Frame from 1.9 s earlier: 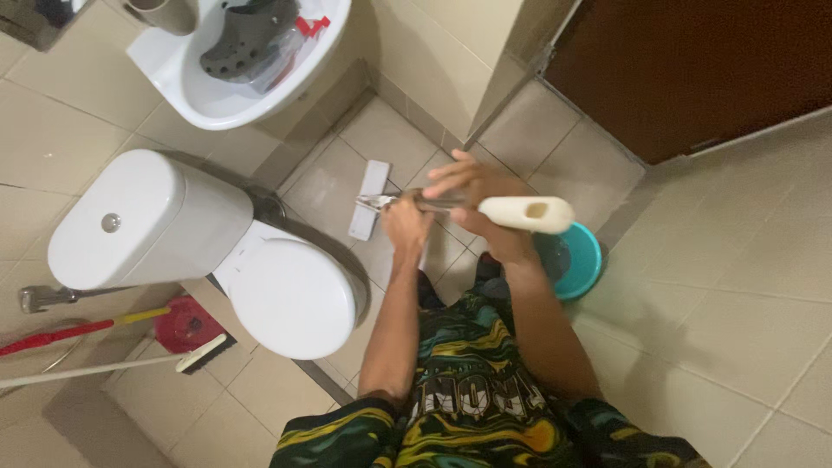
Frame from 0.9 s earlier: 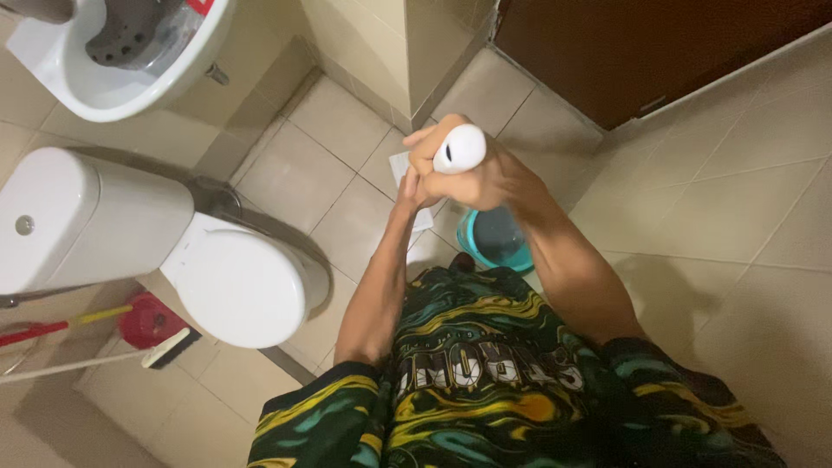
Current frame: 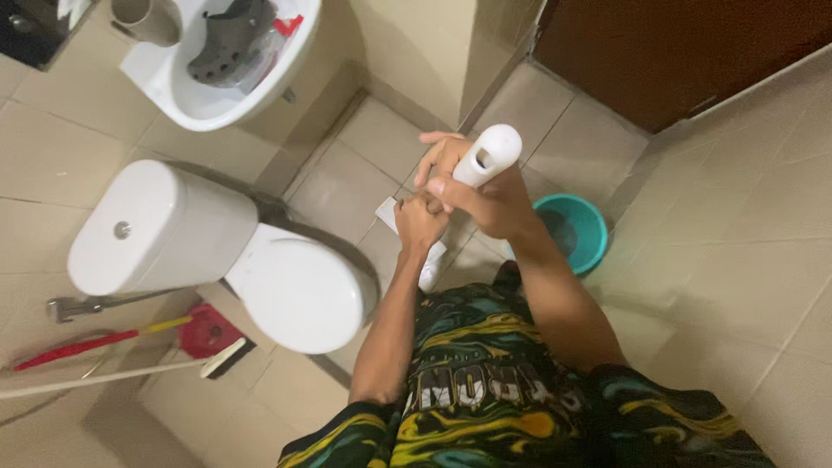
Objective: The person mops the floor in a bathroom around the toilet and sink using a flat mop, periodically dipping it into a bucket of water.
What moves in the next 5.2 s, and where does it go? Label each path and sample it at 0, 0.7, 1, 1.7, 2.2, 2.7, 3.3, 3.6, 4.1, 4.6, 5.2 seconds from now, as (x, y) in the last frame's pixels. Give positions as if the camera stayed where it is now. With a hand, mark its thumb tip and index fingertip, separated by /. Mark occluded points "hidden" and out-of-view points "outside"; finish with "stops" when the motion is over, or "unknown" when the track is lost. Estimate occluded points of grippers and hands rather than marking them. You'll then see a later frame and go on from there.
flat mop with white head and handle: (445, 194) (467, 164) (529, 132) (586, 139) (508, 203) (473, 260) (450, 331) (459, 305) (510, 207) (539, 160) (505, 231)
left hand: (451, 204)/(442, 199) (474, 175)/(468, 173) (542, 140)/(531, 119) (584, 157)/(587, 143) (505, 235)/(513, 218) (469, 288)/(472, 277) (445, 362)/(449, 348) (447, 344)/(453, 330) (497, 244)/(504, 227) (524, 203)/(527, 191) (500, 266)/(500, 254)
right hand: (436, 180)/(449, 193) (462, 132)/(481, 151) (541, 104)/(563, 116) (579, 151)/(593, 148) (462, 250)/(476, 250) (419, 314)/(446, 296) (400, 399)/(421, 382) (410, 380)/(424, 360) (472, 266)/(487, 250) (501, 214)/(514, 202) (465, 288)/(475, 283)

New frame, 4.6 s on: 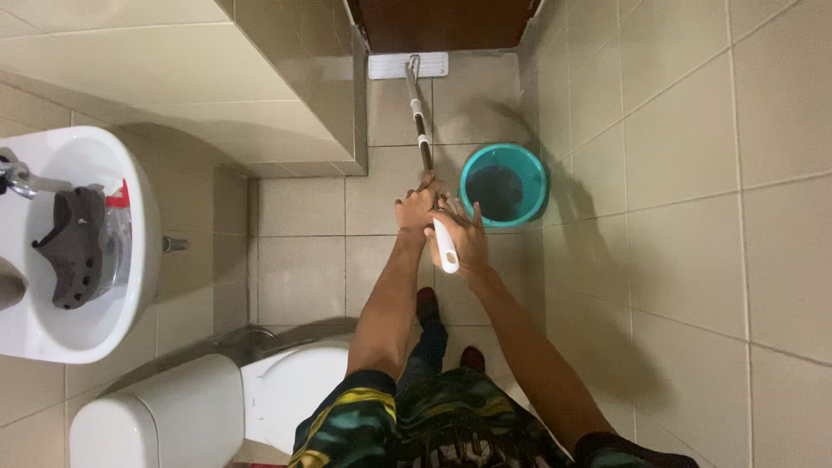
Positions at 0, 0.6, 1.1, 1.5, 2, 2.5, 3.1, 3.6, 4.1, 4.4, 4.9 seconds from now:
flat mop with white head and handle: (426, 156) (440, 244) (460, 351) (442, 311) (423, 198) (419, 198) (445, 329) (440, 306) (432, 172) (429, 164) (444, 255)
left hand: (444, 197)/(439, 184) (461, 271)/(454, 259) (488, 361)/(474, 351) (463, 329)/(456, 320) (441, 218)/(438, 215) (437, 222)/(433, 204) (467, 343)/(454, 311) (448, 319)/(445, 305) (441, 205)/(440, 189) (441, 201)/(436, 183) (454, 273)/(452, 255)
right hand: (427, 230)/(430, 211) (440, 327)/(447, 313) (467, 449)/(471, 432) (450, 406)/(449, 391) (427, 271)/(425, 258) (414, 280)/(416, 273) (440, 422)/(445, 420) (434, 401)/(433, 396) (426, 248)/(427, 243) (423, 243)/(424, 236) (442, 344)/(441, 336)

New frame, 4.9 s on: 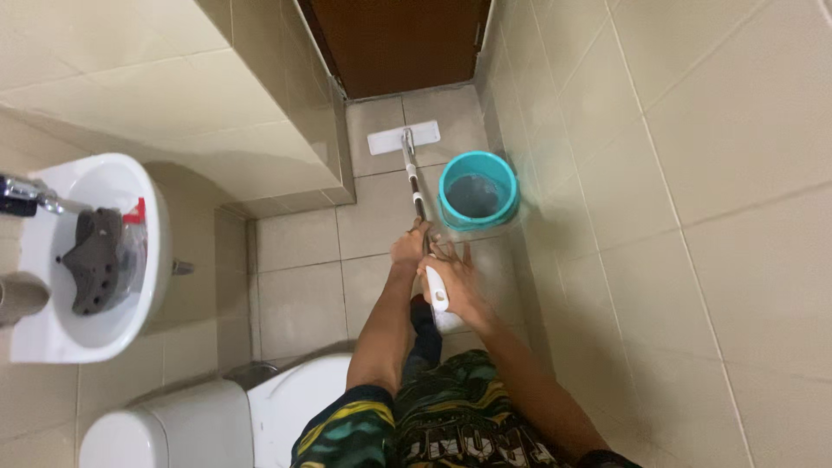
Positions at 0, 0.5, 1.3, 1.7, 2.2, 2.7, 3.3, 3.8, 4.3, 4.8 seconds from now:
flat mop with white head and handle: (420, 211) (444, 273) (419, 165) (412, 143) (413, 172) (443, 256) (441, 237) (415, 168) (409, 143) (423, 169)
left hand: (434, 236)/(430, 223) (460, 291)/(454, 281) (436, 199)/(431, 191) (427, 177)/(424, 168) (428, 211)/(424, 192) (454, 287)/(451, 258) (455, 270)/(454, 256) (431, 204)/(429, 191) (418, 179)/(420, 168) (436, 203)/(435, 193)
right hand: (426, 274)/(424, 269) (447, 348)/(447, 344) (424, 226)/(423, 222) (411, 204)/(411, 197) (414, 236)/(412, 233) (445, 330)/(445, 324) (442, 306)/(446, 302) (411, 219)/(415, 217) (403, 194)/(407, 196) (425, 226)/(426, 223)

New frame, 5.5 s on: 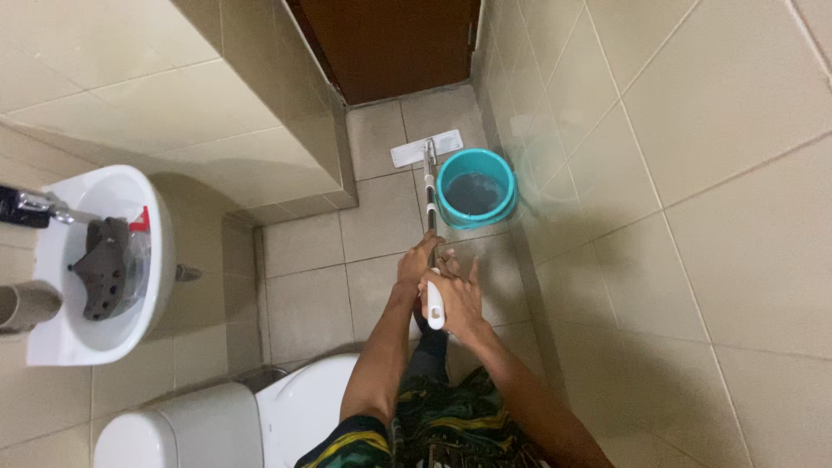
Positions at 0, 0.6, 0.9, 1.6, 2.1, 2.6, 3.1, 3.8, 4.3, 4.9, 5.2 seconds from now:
flat mop with white head and handle: (432, 225) (415, 155) (412, 141) (435, 207) (437, 218) (427, 150) (429, 133) (444, 182) (439, 137) (428, 129) (429, 160)
left hand: (447, 257)/(443, 242) (434, 185)/(427, 178) (428, 176)/(423, 167) (452, 239)/(446, 226) (449, 245)/(446, 229) (436, 193)/(438, 175) (435, 169)/(439, 156) (458, 217)/(454, 206) (453, 171)/(448, 167) (440, 164)/(437, 158) (437, 187)/(440, 184)
right hand: (425, 290)/(425, 286) (406, 205)/(407, 201) (399, 192)/(403, 188) (428, 279)/(426, 269) (424, 272)/(425, 267) (413, 200)/(414, 193) (417, 180)/(424, 177) (439, 243)/(441, 238) (432, 189)/(434, 185) (418, 188)/(421, 179) (419, 214)/(424, 206)

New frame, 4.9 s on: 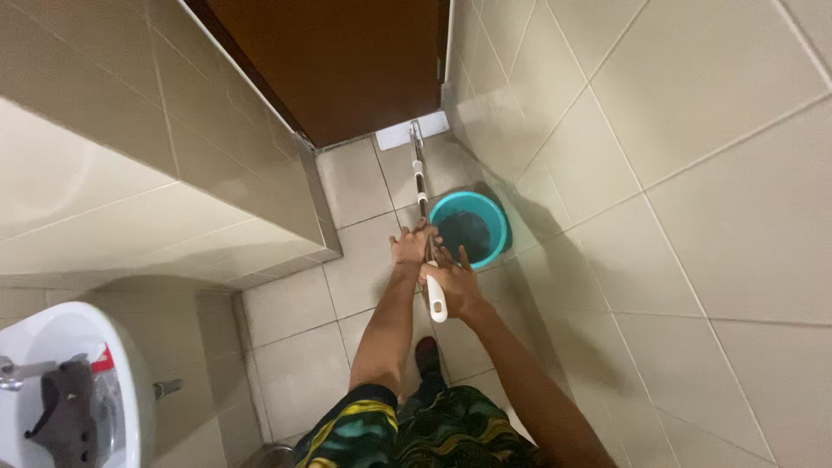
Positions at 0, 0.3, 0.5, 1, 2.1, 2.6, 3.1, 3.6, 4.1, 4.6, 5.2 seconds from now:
flat mop with white head and handle: (424, 212) (432, 252) (438, 284) (442, 306) (411, 191) (416, 208) (443, 281) (464, 355) (469, 425) outside outside
left hand: (439, 242)/(434, 234) (440, 270)/(443, 265) (443, 298)/(448, 294) (448, 321)/(446, 300) (420, 217)/(422, 206) (427, 226)/(428, 223) (452, 276)/(444, 263) (474, 332)/(455, 309) (479, 410)/(465, 404) (482, 446)/(470, 436) outside
right hand: (425, 287)/(426, 274) (434, 328)/(437, 316) (443, 367)/(448, 362) (447, 392)/(448, 386) (404, 251)/(407, 244) (414, 272)/(417, 265) (452, 324)/(454, 317) (480, 393)/(478, 375) (469, 418)/(463, 421) (466, 466)/outside outside

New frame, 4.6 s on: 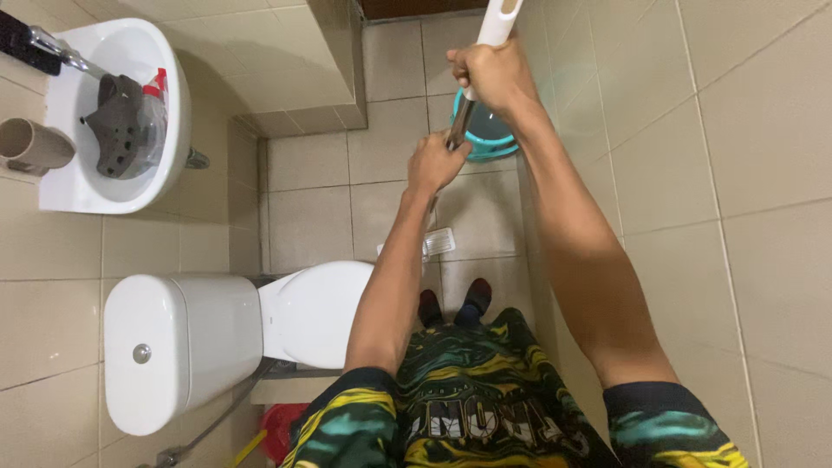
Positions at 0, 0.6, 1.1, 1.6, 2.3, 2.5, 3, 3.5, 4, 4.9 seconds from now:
flat mop with white head and handle: (456, 135) (477, 197) (413, 208) (440, 209) (607, 223) (624, 229) (589, 222) (555, 243) (550, 263) (551, 403)
left hand: (468, 149)/(459, 152) (474, 206)/(468, 205) (405, 212)/(402, 205) (434, 213)/(431, 209) (585, 219)/(570, 223) (595, 226)/(575, 228) (562, 220)/(554, 211) (530, 238)/(533, 225) (531, 259)/(545, 231) (552, 415)/(553, 388)
right hand: (461, 54)/(463, 71) (507, 152)/(540, 169) (428, 199)/(439, 206) (463, 214)/(474, 224) (678, 214)/(682, 231) (708, 227)/(715, 242) (667, 234)/(664, 238) (587, 278)/(596, 289) (571, 321)/(576, 322) outside

